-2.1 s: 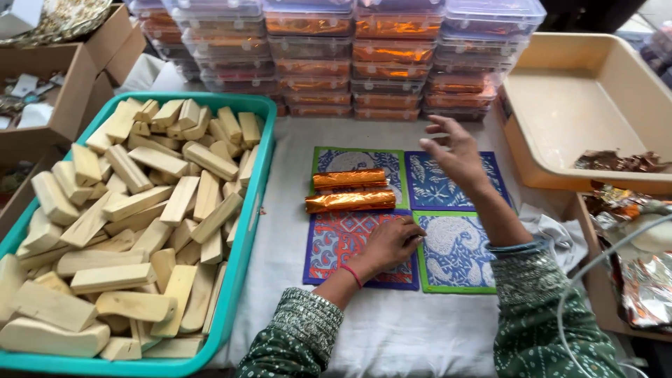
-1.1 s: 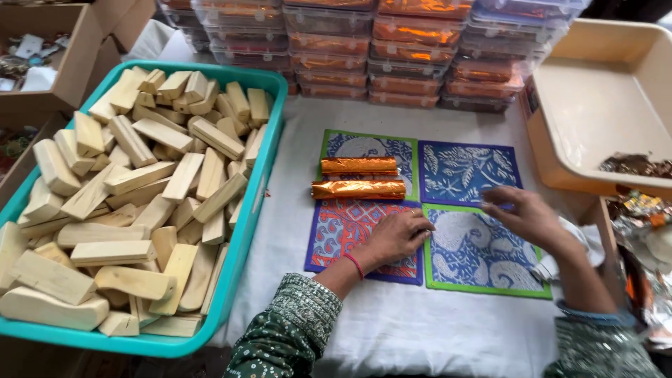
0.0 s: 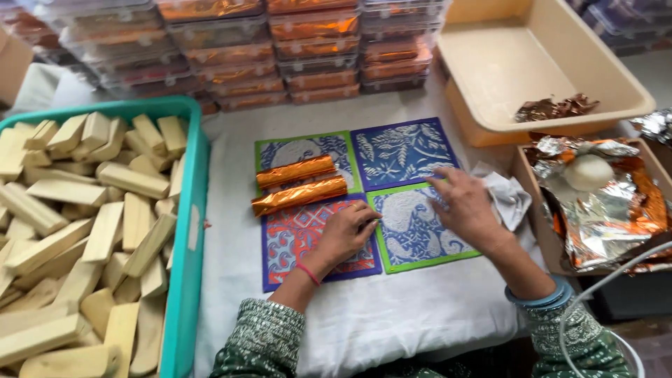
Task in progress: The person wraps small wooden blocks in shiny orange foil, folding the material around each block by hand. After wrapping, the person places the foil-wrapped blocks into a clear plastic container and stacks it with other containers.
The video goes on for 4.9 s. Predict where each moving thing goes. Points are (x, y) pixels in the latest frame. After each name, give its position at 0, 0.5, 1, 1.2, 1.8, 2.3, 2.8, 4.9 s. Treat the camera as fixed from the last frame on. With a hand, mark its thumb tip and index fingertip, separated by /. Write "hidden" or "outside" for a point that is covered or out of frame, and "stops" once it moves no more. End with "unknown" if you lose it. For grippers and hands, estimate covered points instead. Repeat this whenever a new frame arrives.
white wiping cloth: (506, 197) (486, 179) (469, 183) (453, 174) (461, 169) (463, 174) (464, 173) (482, 178)
left hand: (377, 225)/(378, 220) (378, 226)/(381, 221) (377, 225)/(380, 220) (379, 225)/(380, 220) (339, 153)/(331, 149) (179, 145)/(158, 123) (314, 172)/(311, 141) (423, 243)/(430, 219)
right hand: (432, 208)/(427, 185) (477, 202)/(477, 175) (481, 181)/(478, 174) (472, 172)/(470, 170) (470, 179)/(479, 172) (469, 189)/(476, 175) (473, 185)/(473, 174) unknown

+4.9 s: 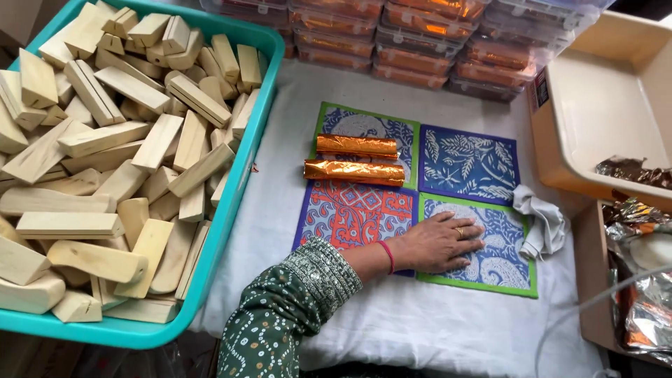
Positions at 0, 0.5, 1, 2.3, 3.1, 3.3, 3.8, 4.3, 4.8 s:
clear plastic hinged container: hidden hidden outside (466, 191) (444, 176) (443, 176) (508, 201) (479, 188) (471, 179)
white wiping cloth: (541, 220) (541, 220) (541, 220) (541, 220) (541, 220) (541, 220) (541, 220) (541, 220) (554, 180)
left hand: (469, 265)/(482, 244) (472, 263)/(485, 242) (474, 263)/(487, 242) (451, 165)/(485, 172) (421, 145)/(457, 139) (423, 149)/(456, 140) (449, 182)/(454, 182) (453, 182)/(451, 170) (429, 150)/(448, 151)

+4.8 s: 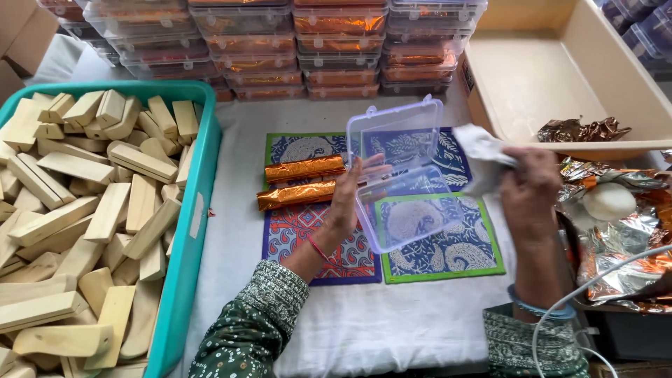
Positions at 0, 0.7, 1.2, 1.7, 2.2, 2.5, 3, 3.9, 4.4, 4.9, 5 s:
clear plastic hinged container: (404, 176) (408, 191) (392, 166) (402, 158) (399, 163) (404, 168) (399, 162) (375, 150) (386, 160) (430, 189) (418, 172)
white wiping cloth: (483, 158) (395, 140) (401, 189) (405, 197) (373, 261) (370, 249) (369, 198) (406, 229) (437, 172) (395, 218) (393, 226)
left hand: (356, 161)/(381, 156) (371, 178)/(393, 173) (353, 167)/(368, 145) (362, 172)/(385, 160) (354, 171)/(375, 153) (353, 169)/(380, 161) (351, 164)/(377, 154) (334, 157)/(353, 146) (326, 150)/(356, 154) (370, 167)/(382, 148) (360, 162)/(373, 143)
right hand: (506, 174)/(502, 158) (405, 174)/(399, 159) (412, 187)/(411, 175) (411, 174)/(412, 164) (377, 230)/(374, 224) (374, 230)/(364, 217) (374, 217)/(365, 202) (435, 220)/(419, 221) (463, 169)/(438, 155) (410, 200)/(381, 200) (399, 215)/(376, 220)

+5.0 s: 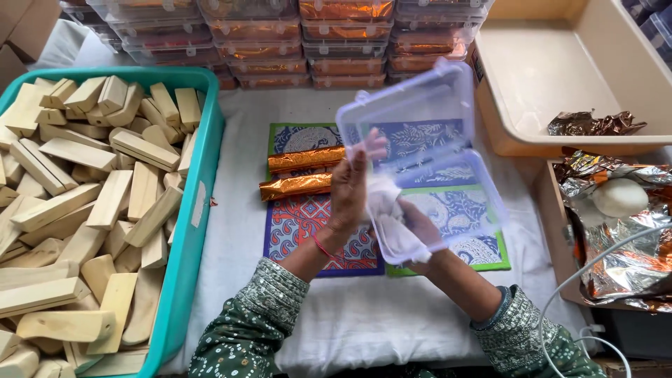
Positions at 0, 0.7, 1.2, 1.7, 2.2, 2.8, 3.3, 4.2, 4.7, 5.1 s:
clear plastic hinged container: (420, 163) (421, 131) (402, 141) stops
white wiping cloth: (394, 218) (477, 186) (476, 179) (502, 191) stops
shorter orange foil-wrapped block: (307, 159) (307, 159) (307, 159) (307, 159) (302, 158) (316, 143) (416, 155) (403, 157) stops
left hand: (361, 152)/(375, 132) (387, 106)/(368, 89) (392, 223)/(388, 194) (390, 226)/(387, 196) (386, 229)/(382, 201) (387, 231)/(383, 204) stops
right hand: (399, 207)/(376, 211) (467, 164)/(468, 162) (474, 162)/(481, 159) (370, 163)/(369, 155) (307, 157)/(305, 146) (324, 151)/(320, 137) (420, 159)/(414, 145) (408, 163)/(401, 148) (410, 159)/(405, 149) (403, 164)/(402, 155)

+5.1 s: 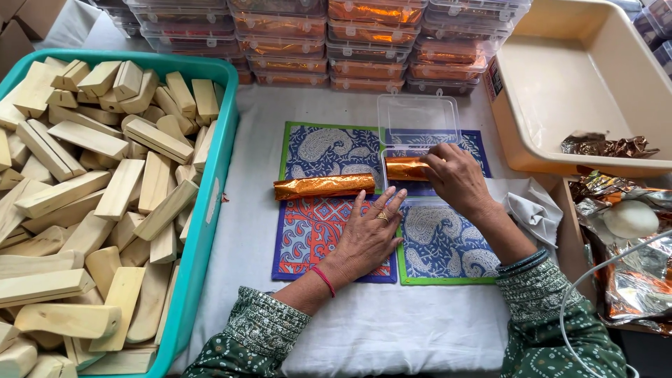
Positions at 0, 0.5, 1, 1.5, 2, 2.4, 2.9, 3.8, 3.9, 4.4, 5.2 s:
longer orange foil-wrapped block: (324, 186) (324, 186) (324, 186) (324, 186) (324, 186) (324, 186) (324, 186) (324, 186) (324, 186) (317, 190) (438, 172)
left hand: (403, 243)/(397, 216) (403, 243)/(397, 216) (402, 244)/(399, 217) (409, 192)/(415, 160) (402, 183)/(408, 158) (400, 181)/(397, 166) (395, 179)/(394, 161) (287, 150)/(289, 142) (267, 153)/(269, 147) (262, 152)/(262, 148) (333, 170)/(329, 154)
right hand: (424, 173)/(423, 164) (416, 177)/(415, 162) (419, 185)/(413, 155) (422, 184)/(420, 165) (422, 186)/(418, 165) (448, 180)/(444, 156) (444, 188)/(450, 168) (381, 183)/(379, 175) (347, 187)/(341, 176) (326, 192)/(324, 178) (446, 176)/(441, 168)

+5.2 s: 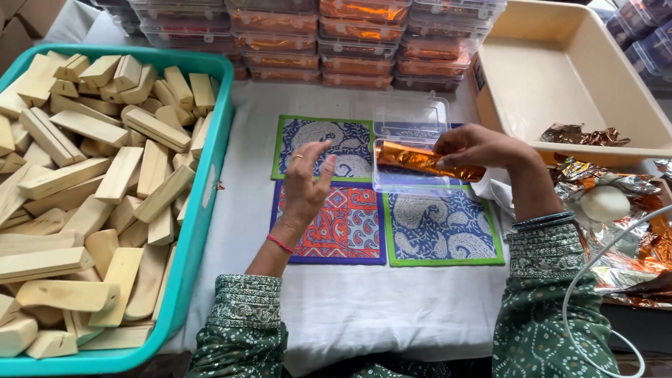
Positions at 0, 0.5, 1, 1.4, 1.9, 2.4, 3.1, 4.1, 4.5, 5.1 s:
longer orange foil-wrapped block: (430, 162) (428, 176) (423, 178) (425, 179) (423, 178) (421, 178) (422, 184) (414, 186) (414, 184) (409, 183)
left hand: (331, 158)/(327, 143) (386, 179)/(389, 160) (390, 184)/(387, 168) (416, 186)/(409, 172) (413, 185)/(408, 176) (417, 189)/(409, 177) (406, 186)/(406, 181) (388, 183)/(378, 183) (398, 202)/(389, 183) (394, 206)/(397, 174)
right hand: (438, 165)/(433, 158) (431, 178)/(427, 170) (425, 181)/(422, 172) (425, 183)/(422, 175) (464, 171)/(455, 162) (458, 183)/(456, 178) (444, 203)/(445, 182) (449, 199)/(448, 187) (428, 190)/(421, 174) (416, 188)/(423, 178)

